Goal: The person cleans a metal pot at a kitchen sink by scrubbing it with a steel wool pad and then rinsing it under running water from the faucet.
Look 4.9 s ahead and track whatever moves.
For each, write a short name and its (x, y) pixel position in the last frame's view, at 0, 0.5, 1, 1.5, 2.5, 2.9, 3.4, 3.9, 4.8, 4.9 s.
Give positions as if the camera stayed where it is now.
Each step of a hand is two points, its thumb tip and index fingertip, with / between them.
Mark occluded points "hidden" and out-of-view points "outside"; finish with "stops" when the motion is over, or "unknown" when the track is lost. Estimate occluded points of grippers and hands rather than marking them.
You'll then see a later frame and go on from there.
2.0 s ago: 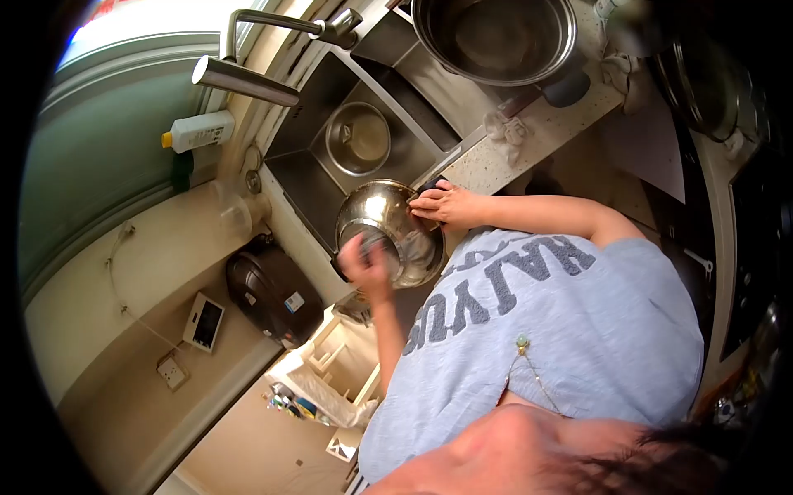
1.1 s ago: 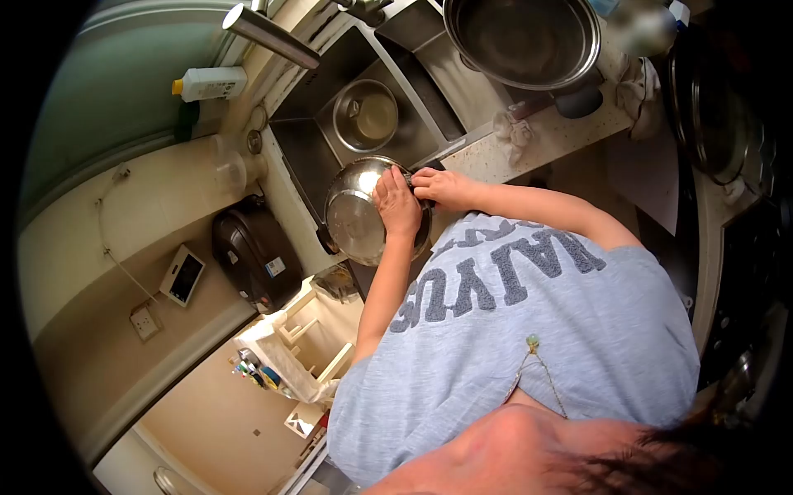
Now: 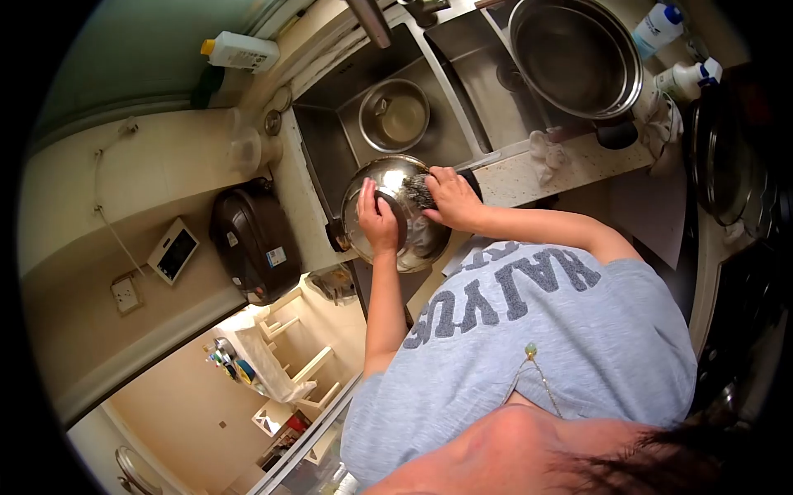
steel pot with black handles: (395, 214) (388, 211) (387, 210) (393, 212) (388, 217) (389, 220) (392, 221) (386, 229) stops
steel wool pad: (420, 192) (419, 191) (422, 163) hidden hidden hidden (427, 216) (422, 221) (412, 231) (427, 203)
left hand: (388, 201)/(382, 181) (389, 193)/(377, 178) (390, 194)/(378, 178) (391, 197)/(383, 181) (383, 201)/(376, 185) (385, 199)/(380, 183) (395, 195)/(389, 178) (394, 196)/(394, 181) (420, 230)/(400, 202) (417, 235)/(396, 205)
right hand: (425, 209)/(429, 181) (421, 199)/(423, 187) (418, 168)/(417, 160) (405, 193)/(409, 188) (402, 180)/(410, 174) (396, 197)/(402, 186) (428, 225)/(428, 208) (410, 194)/(406, 182) (409, 233)/(411, 219) (416, 216)/(420, 202)

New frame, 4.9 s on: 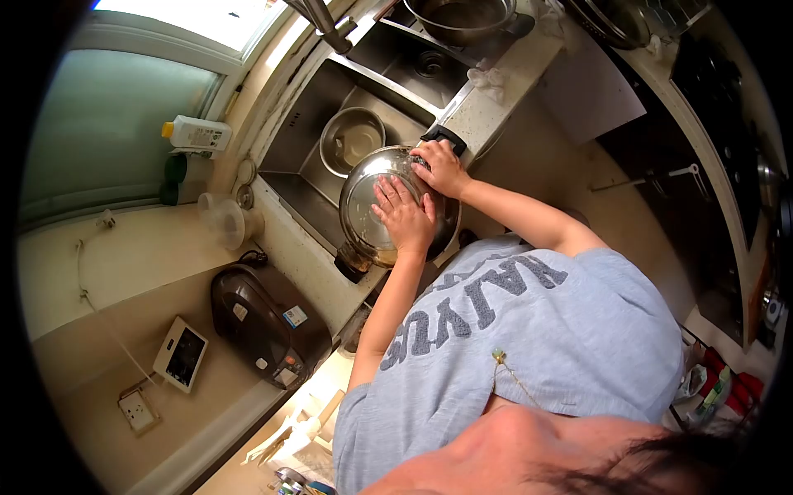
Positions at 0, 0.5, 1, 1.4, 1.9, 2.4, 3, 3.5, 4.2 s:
steel wool pad: (419, 161) hidden hidden hidden hidden (373, 154) (427, 163) hidden hidden
right hand: (415, 178)/(411, 165) (405, 171)/(408, 167) (393, 184)/(389, 170) (407, 175)/(408, 164) (382, 171)/(379, 163) (376, 165)/(371, 159) (429, 169)/(429, 161) (413, 154)/(412, 151) (403, 136)/(404, 135)

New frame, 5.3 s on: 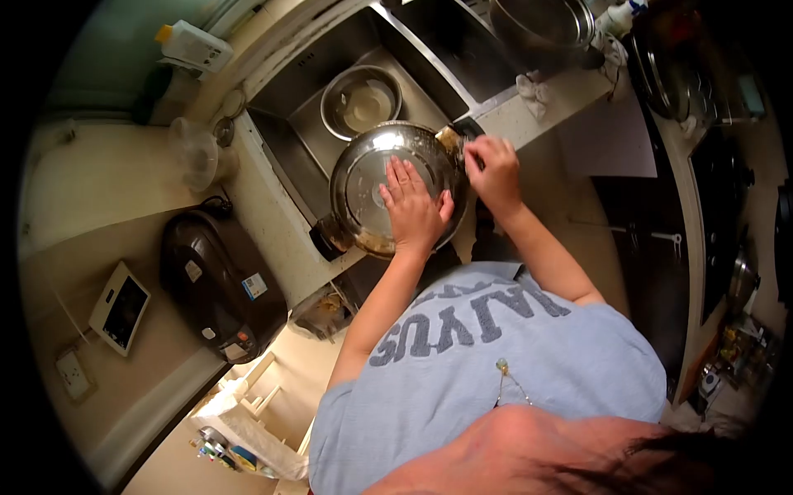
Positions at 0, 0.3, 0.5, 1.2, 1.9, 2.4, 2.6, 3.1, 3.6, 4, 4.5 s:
steel pot with black handles: (398, 191) (398, 191) (399, 191) (401, 191) (410, 191) (407, 192) (407, 192) (393, 200) (378, 214) stops
steel wool pad: (470, 156) (462, 163) (452, 141) (473, 189) (450, 163) (441, 177) (450, 169) (425, 151) (360, 216) (354, 234) (346, 242)
right hand: (468, 153)/(470, 148) (455, 153)/(455, 149) (455, 152)/(456, 152) (472, 179)/(473, 176) (453, 156)/(455, 158) (437, 168)/(439, 167) (444, 159)/(446, 160) (418, 150)/(419, 147) (361, 209)/(348, 202) (361, 213)/(342, 199) (363, 224)/(340, 210)

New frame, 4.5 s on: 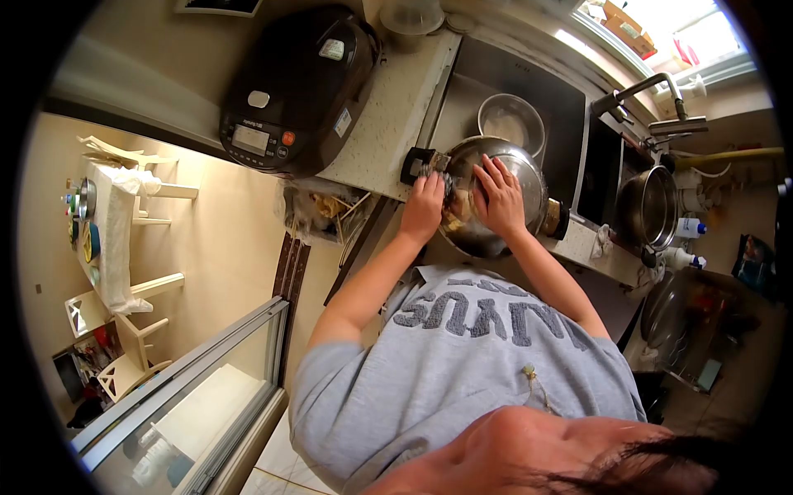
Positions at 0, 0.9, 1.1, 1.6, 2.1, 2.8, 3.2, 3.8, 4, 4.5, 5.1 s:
steel pot with black handles: (491, 196) (486, 196) (487, 197) (486, 200) (489, 203) (492, 201) (494, 201) (496, 199) (495, 199) (491, 195) (503, 213)
steel wool pad: (444, 186) (436, 207) (446, 209) (460, 210) (464, 221) (459, 217) (458, 189) (446, 206) (442, 212) (450, 222) (448, 197)
left hand: (435, 196)/(441, 179) (440, 221)/(433, 209) (446, 220)/(441, 203) (463, 223)/(463, 209) (470, 234)/(469, 216) (464, 228)/(464, 215) (461, 202)/(460, 189) (466, 215)/(466, 201) (447, 218)/(435, 205) (454, 218)/(454, 229) (449, 202)/(435, 196)
right hand: (479, 190)/(479, 166) (476, 189)/(477, 166) (479, 190)/(476, 169) (479, 186)/(475, 167) (479, 186)/(476, 167) (482, 181)/(479, 163) (487, 182)/(480, 165) (495, 181)/(484, 168) (493, 181)/(484, 168) (506, 173)/(515, 146) (499, 198)/(504, 172)

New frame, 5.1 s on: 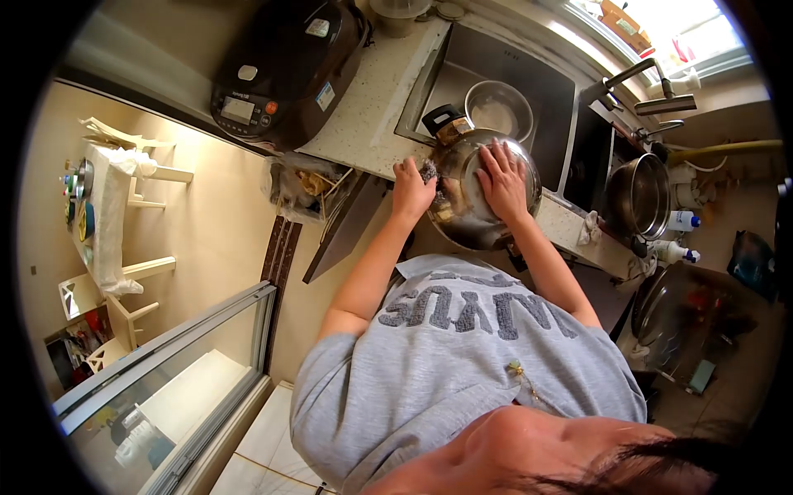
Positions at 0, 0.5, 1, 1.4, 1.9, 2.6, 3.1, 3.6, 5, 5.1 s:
steel wool pad: (428, 172) (445, 163) (447, 163) (453, 198) (451, 184) (453, 213) (441, 181) (439, 177) hidden hidden
left hand: (427, 176)/(415, 171) (444, 170)/(443, 157) (452, 188)/(460, 173) (456, 212)/(462, 200) (455, 200)/(457, 187) (454, 223)/(458, 211) (441, 200)/(442, 191) (448, 178)/(441, 165) (467, 148)/(472, 142) (460, 163)/(465, 156)

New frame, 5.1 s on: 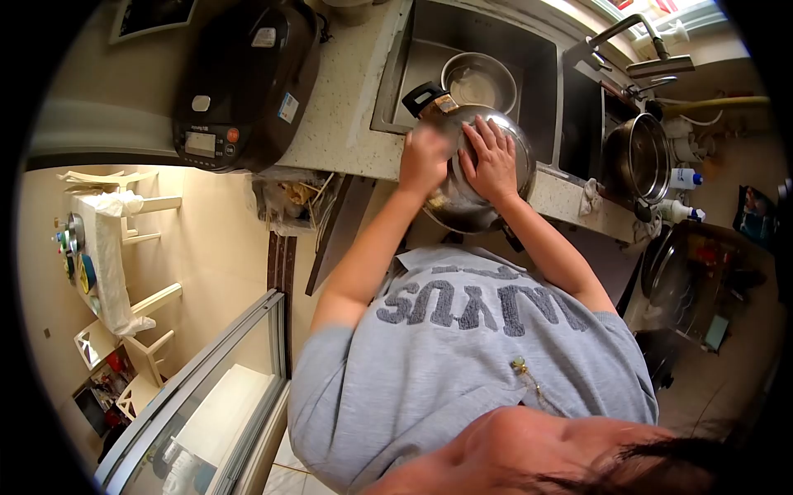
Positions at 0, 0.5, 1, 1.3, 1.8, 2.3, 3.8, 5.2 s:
steel wool pad: hidden (435, 127) (424, 138) (425, 144) (428, 155) (431, 167) hidden (490, 148)
left hand: (443, 153)/(448, 145) (436, 129)/(435, 121) (422, 141)/(421, 136) (442, 138)/(437, 137) (438, 150)/(439, 137) (433, 163)/(437, 155) (417, 152)/(417, 152) (414, 180)/(432, 178)

